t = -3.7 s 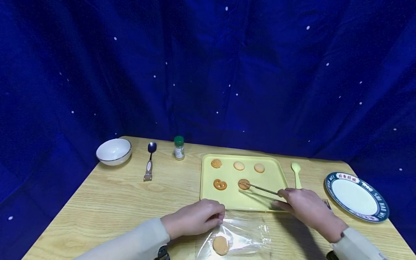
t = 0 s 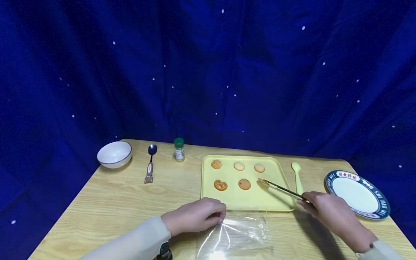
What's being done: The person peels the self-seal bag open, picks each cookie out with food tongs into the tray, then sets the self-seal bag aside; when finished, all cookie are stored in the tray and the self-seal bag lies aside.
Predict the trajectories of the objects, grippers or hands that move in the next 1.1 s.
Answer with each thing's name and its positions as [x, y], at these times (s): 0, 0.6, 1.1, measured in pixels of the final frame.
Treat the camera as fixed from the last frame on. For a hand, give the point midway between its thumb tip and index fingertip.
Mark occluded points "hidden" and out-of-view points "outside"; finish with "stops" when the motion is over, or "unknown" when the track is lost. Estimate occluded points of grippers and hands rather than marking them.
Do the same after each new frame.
metal food tongs: [291, 194] [294, 199] [318, 227]
right hand: [300, 202] [301, 209] [322, 239]

